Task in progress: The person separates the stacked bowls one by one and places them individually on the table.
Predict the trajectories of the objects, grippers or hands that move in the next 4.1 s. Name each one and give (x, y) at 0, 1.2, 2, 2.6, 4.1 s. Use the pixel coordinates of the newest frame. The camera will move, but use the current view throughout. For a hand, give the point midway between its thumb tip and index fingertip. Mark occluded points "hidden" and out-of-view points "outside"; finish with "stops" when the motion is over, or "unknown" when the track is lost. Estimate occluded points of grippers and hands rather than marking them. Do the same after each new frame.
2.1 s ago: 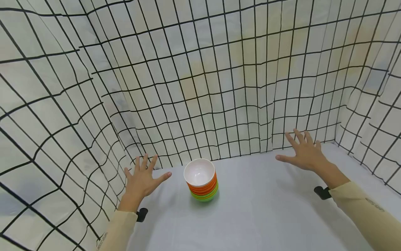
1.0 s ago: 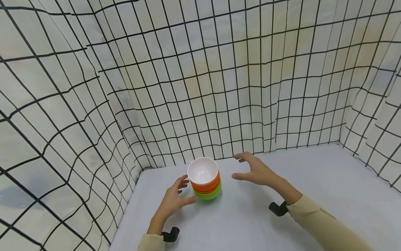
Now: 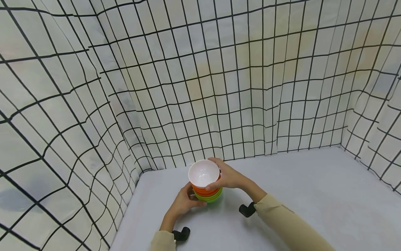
white bowl: (204, 174) (210, 166) (241, 161) (259, 158) (280, 164)
right hand: (199, 171) (204, 165) (234, 161) (254, 158) (274, 163)

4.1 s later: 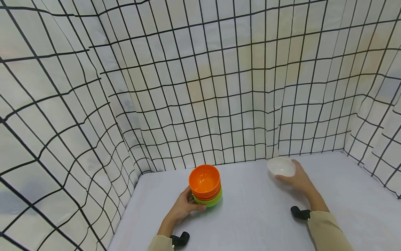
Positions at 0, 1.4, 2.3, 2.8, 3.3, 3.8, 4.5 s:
right hand: (275, 167) (280, 167) (276, 158) (252, 158) (221, 175) (205, 181) (199, 177)

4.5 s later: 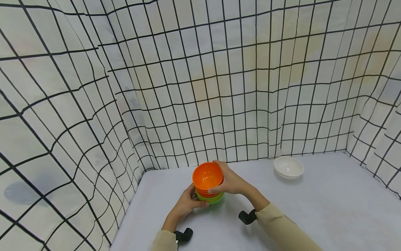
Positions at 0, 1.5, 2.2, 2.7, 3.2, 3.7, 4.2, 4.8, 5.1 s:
orange bowl: (207, 177) (210, 170) (231, 159) (242, 159) (247, 161) (250, 164) (252, 168) (254, 169) (255, 169)
right hand: (202, 174) (204, 169) (224, 159) (235, 158) (241, 159) (243, 162) (245, 167) (249, 169) (251, 168)

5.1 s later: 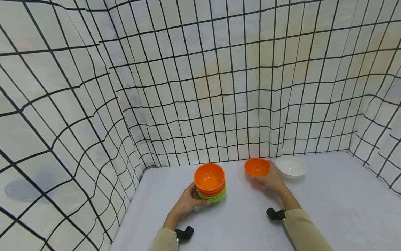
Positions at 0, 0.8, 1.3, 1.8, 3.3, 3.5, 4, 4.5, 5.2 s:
right hand: (252, 168) (253, 167) (254, 167) (255, 166) (211, 174) (209, 176) (205, 176) stops

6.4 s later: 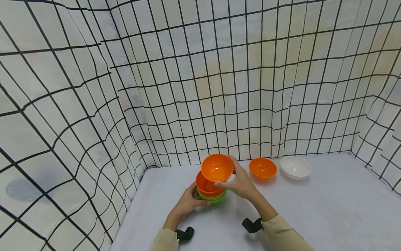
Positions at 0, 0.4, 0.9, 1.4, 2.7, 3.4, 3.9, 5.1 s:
orange bowl: (217, 168) (222, 164) (230, 160) (234, 161) (231, 170) stops
right hand: (214, 167) (217, 164) (224, 160) (228, 161) (227, 170) (229, 171) stops

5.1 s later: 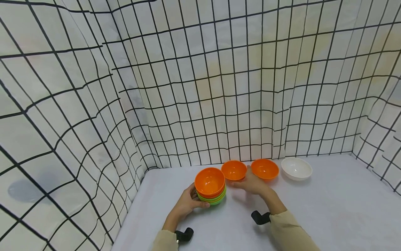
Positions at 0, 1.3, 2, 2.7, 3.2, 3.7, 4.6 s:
orange bowl: (209, 181) (210, 182) (209, 181) (210, 181) (211, 178) (215, 174) (231, 164)
right hand: (232, 174) (206, 180) (205, 180) (204, 180) (205, 177) (210, 173) (225, 163)

